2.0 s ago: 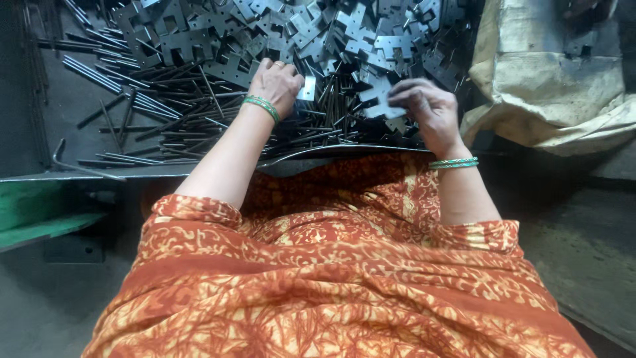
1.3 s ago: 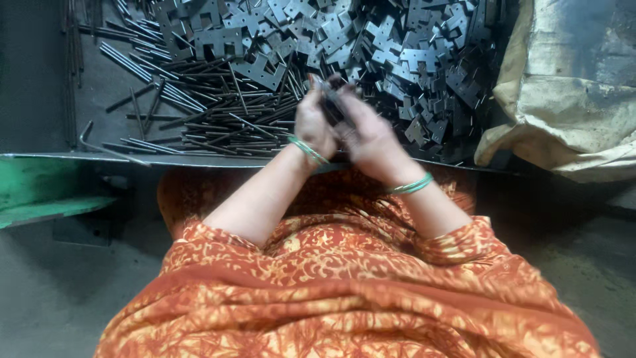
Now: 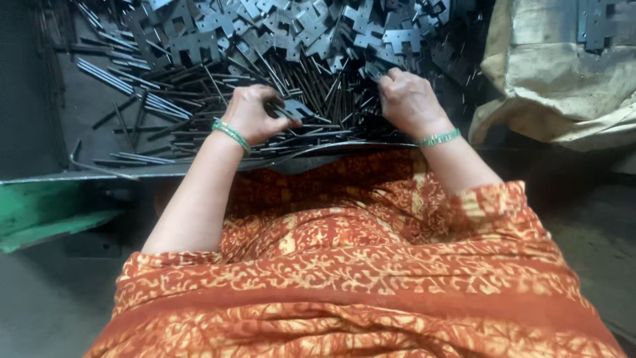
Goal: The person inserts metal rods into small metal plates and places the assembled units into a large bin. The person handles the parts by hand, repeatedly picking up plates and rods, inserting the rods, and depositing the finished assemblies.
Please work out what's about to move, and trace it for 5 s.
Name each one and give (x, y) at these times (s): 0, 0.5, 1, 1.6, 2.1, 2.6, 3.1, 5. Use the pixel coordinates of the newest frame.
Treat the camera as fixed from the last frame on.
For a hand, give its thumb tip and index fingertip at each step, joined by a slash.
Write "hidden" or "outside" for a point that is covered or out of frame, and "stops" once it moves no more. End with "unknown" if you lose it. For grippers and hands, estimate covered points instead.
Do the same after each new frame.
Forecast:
notched steel hinge plate: (291, 109) (274, 104) (144, 94) (246, 31) outside (610, 4) (610, 4) hidden
notched steel hinge plate: (378, 70) (388, 54) (341, 62) (289, 72) outside (624, 6) (624, 6) hidden
notched steel hinge plate: hidden hidden hidden hidden hidden (215, 3) (301, 83) outside
notched steel hinge plate: hidden hidden hidden hidden hidden hidden (407, 49) outside
left hand: (292, 123)/(277, 105) (254, 103)/(256, 91) (136, 69)/(147, 62) (294, 42)/(276, 40) (251, 52)/(251, 45) (205, 45)/outside (287, 87)/(289, 81) (116, 172)/(116, 161)
right hand: (386, 87)/(387, 90) (384, 78)/(403, 44) (313, 108)/(308, 103) (355, 78)/(344, 60) (616, 11)/outside (396, 75)/(397, 76) (432, 44)/(432, 38) outside

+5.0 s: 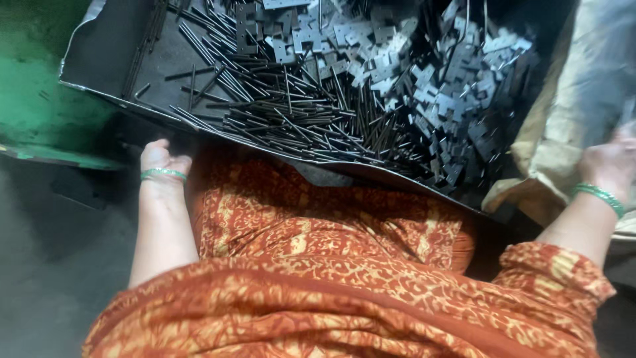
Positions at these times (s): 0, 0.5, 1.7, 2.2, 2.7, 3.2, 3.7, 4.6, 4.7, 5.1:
notched steel hinge plate: (629, 139) outside hidden hidden hidden hidden hidden hidden hidden hidden
long metal tongs: hidden (200, 101) (304, 5) (390, 91) (285, 40) (398, 119) (501, 102) (485, 112) (442, 85) (199, 86)
notched steel hinge plate: hidden hidden hidden (253, 54) (259, 56) (341, 111) (341, 111) hidden hidden hidden
left hand: (167, 136)/(171, 127) (188, 125)/(178, 104) (239, 60)/(230, 47) (236, 62)/(230, 53) (234, 69)/(227, 50) (255, 71)/(250, 57) (330, 127)/(315, 96) (347, 131)/(362, 114) (349, 132)/(363, 114) (341, 120)/(349, 108)
right hand: (610, 145)/(621, 128) (409, 125)/(405, 104) (331, 41)/outside (438, 122)/(427, 80) (299, 86)/(294, 34) (439, 152)/(432, 113) (486, 128)/(507, 133) (460, 155)/(503, 134) (434, 141)/(470, 111) (228, 126)/(222, 59)

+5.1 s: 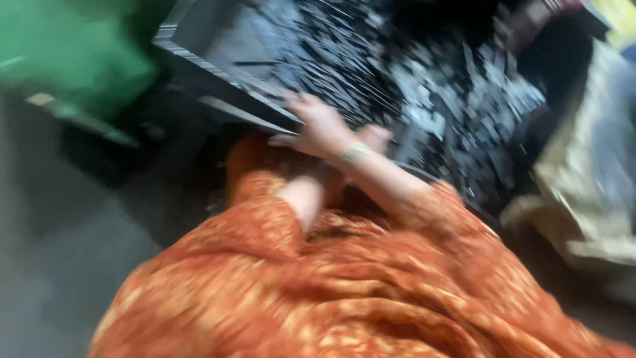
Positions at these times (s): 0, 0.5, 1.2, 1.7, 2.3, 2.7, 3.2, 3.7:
notched steel hinge plate: hidden (401, 148) (409, 120) (422, 127) outside outside hidden hidden
notched steel hinge plate: hidden (466, 151) (464, 154) (433, 140) outside outside hidden hidden
notched steel hinge plate: hidden hidden hidden hidden hidden (448, 93) (404, 80) (402, 128)
notched steel hinge plate: hidden hidden hidden hidden hidden (450, 143) (493, 155) (503, 165)
left hand: (367, 146)/(375, 135) (385, 144)/(391, 134) (401, 124)/(399, 120) (415, 113)/(428, 118) (423, 143)/(422, 126) (440, 113)/(441, 110) (411, 98)/(417, 86) (389, 128)/(390, 129)
right hand: (271, 146)/(275, 85) (449, 152)/(462, 140) (480, 157)/(486, 144) (459, 144)/(490, 112) (629, 189)/(634, 172) (452, 171)/(445, 165) (488, 158)/(493, 153) (507, 163)/(510, 154)

